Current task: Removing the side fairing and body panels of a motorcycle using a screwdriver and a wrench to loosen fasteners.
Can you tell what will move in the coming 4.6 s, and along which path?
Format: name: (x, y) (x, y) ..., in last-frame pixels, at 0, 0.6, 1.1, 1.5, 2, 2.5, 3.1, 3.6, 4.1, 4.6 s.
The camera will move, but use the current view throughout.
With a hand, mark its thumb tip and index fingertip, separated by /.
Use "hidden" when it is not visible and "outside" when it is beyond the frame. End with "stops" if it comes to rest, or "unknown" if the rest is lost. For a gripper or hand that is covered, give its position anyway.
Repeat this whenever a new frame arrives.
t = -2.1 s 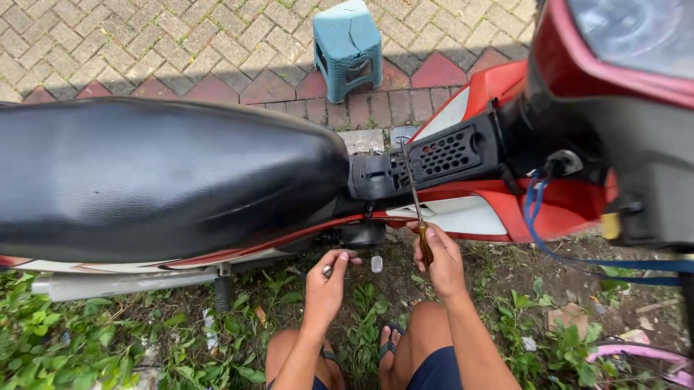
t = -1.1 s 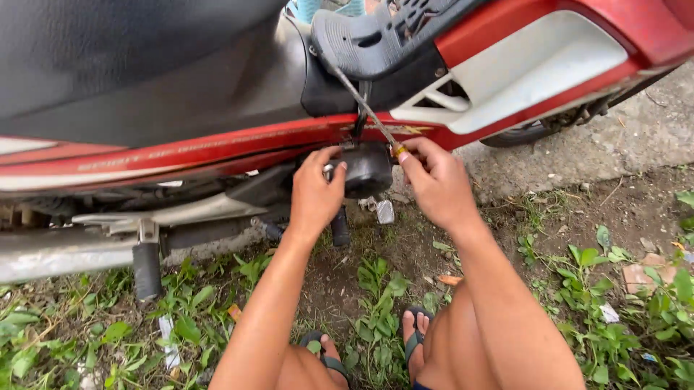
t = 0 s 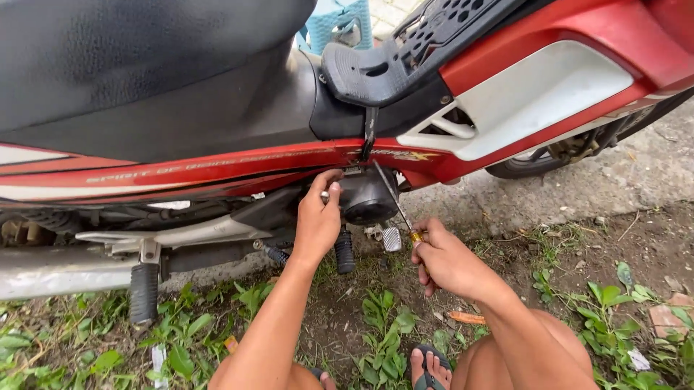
screwdriver with amber handle: (406, 220) (379, 234) (377, 230) (376, 227) (374, 228) (373, 223) (375, 221) (375, 224) (368, 223) (366, 223)
small metal socket wrench: (324, 196) (348, 197) (350, 198) (352, 201) (349, 193) (360, 204) (365, 212) (360, 200) (355, 210) (353, 208)
left hand: (332, 187)/(340, 173) (370, 198)/(366, 194) (370, 200)/(364, 193) (375, 205)/(367, 197) (369, 200)/(372, 193) (382, 212)/(375, 212) (383, 214)/(382, 216) (381, 210)/(379, 212) (375, 214)/(369, 212) (370, 217)/(369, 214)
right hand: (421, 243)/(415, 236) (376, 253)/(380, 240) (376, 255)/(382, 242) (374, 257)/(385, 240) (373, 253)/(362, 253) (372, 250)/(369, 251) (381, 257)/(383, 260) (377, 231)/(367, 240) (367, 230)/(360, 250) (364, 242)/(357, 248)

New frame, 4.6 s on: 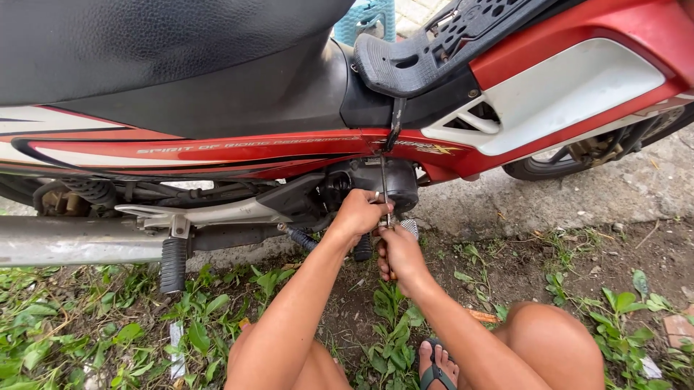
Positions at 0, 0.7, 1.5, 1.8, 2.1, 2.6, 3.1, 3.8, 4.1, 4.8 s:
screwdriver with amber handle: (387, 212) (388, 221) (393, 220) (390, 218) (392, 217) (403, 214) (399, 218) (393, 214) (391, 217) (397, 212)
left hand: (391, 207)/(390, 204) (390, 199)/(389, 202) (393, 198)/(395, 201) (391, 198)/(389, 202) (394, 197)/(395, 203) (405, 203)/(399, 212) (398, 201)/(399, 208) (390, 204)/(388, 210) stops
right hand: (385, 230)/(377, 236) (393, 240)/(379, 242) (400, 238)/(372, 244) (392, 240)/(382, 247) (395, 237)/(387, 247) (403, 241)/(410, 248) (404, 226)/(391, 230) (391, 233)/(390, 228) (393, 229)/(379, 228) (395, 236)/(402, 225)

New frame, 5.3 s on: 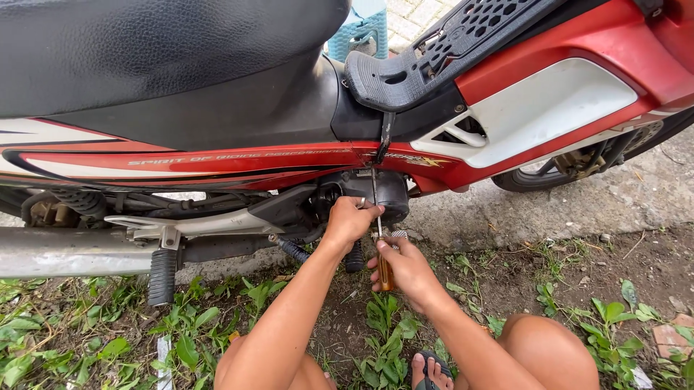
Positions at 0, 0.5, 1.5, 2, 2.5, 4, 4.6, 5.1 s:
small metal socket wrench: (361, 203) (356, 202) (362, 201) (365, 207) (367, 204) (369, 202) (372, 214) (366, 202)
right hand: (381, 241)/(383, 242) (376, 265)/(365, 267) (383, 264)/(370, 257) (376, 262)/(369, 254) (381, 262)/(379, 253) (393, 241)/(375, 243) (382, 250)/(386, 261) (395, 243)/(375, 246)

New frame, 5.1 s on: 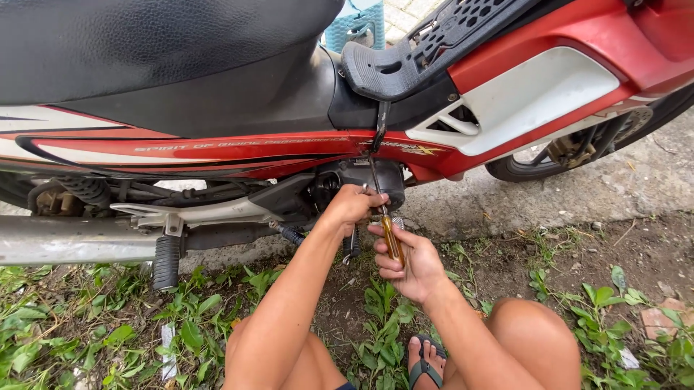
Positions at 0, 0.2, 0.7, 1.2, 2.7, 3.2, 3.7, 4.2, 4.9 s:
small metal socket wrench: (363, 188) (363, 191) (368, 202) (350, 190) (344, 212) (359, 204) (359, 204) (361, 203) (355, 204)
left hand: (384, 197)/(380, 202) (382, 197)/(378, 205) (385, 210)/(372, 205) (376, 201)/(371, 200) (359, 217)/(357, 214) (380, 215)/(377, 211) (382, 212)/(380, 214) (379, 209)/(378, 213) (369, 209)/(369, 212)
right hand: (391, 227)/(372, 230) (387, 225)/(371, 231) (378, 236)/(385, 245) (375, 218)/(361, 221) (374, 231)/(378, 218) (383, 230)/(368, 233) (383, 232)/(365, 234) (380, 229)/(368, 234) (376, 232)/(383, 226)

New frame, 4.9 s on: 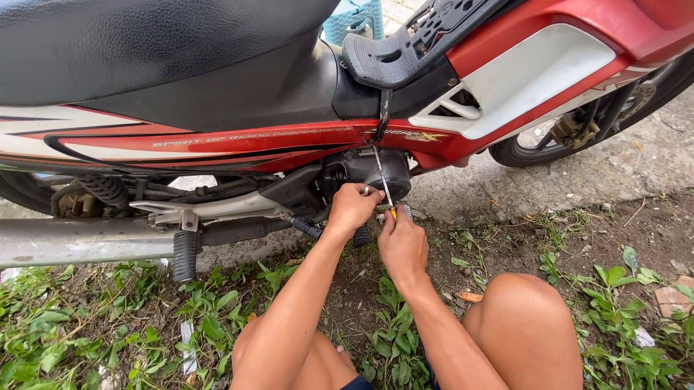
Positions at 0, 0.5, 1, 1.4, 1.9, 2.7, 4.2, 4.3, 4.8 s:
small metal socket wrench: (365, 191) (368, 186) (364, 186) (371, 189) (370, 183) (374, 191) (378, 201) (379, 201) (368, 196)
left hand: (379, 194)/(380, 198) (387, 193)/(382, 199) (385, 193)/(381, 198) (391, 197)/(384, 205) (394, 192)/(388, 193) (397, 198)/(388, 199) (403, 209)/(398, 208) (406, 207)/(397, 206) (395, 202)/(390, 201)
right hand: (387, 217)/(394, 212) (388, 216)/(390, 215) (391, 226)/(378, 231) (386, 232)/(389, 232) (400, 238)/(392, 236) (386, 240)/(400, 235) (387, 238)/(407, 232) (387, 237)/(408, 230) (398, 234)/(390, 236)

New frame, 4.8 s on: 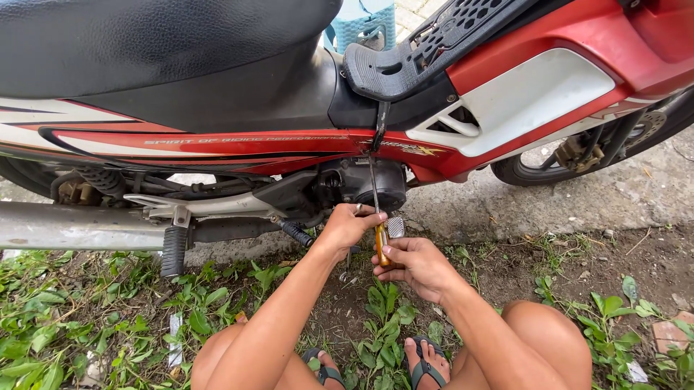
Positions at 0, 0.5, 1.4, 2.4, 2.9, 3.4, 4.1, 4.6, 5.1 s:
small metal socket wrench: (358, 208) (361, 217) (369, 218) (366, 219) (367, 215) (374, 226) (363, 221) (342, 238) (370, 229)
left hand: (384, 216)/(380, 214) (387, 224)/(378, 224) (392, 224)/(380, 223) (390, 227)/(376, 235) (392, 222)/(382, 231) (395, 232)/(376, 246) (393, 217)/(388, 233) (366, 231)/(364, 229) (380, 226)/(379, 224)
right hand: (384, 249)/(377, 250) (376, 252)/(380, 252) (380, 256)/(382, 249) (375, 252)/(374, 253) (391, 250)/(379, 255) (379, 256)/(382, 271) (398, 229)/(380, 238) (386, 230)/(372, 235) (379, 225)/(382, 226)

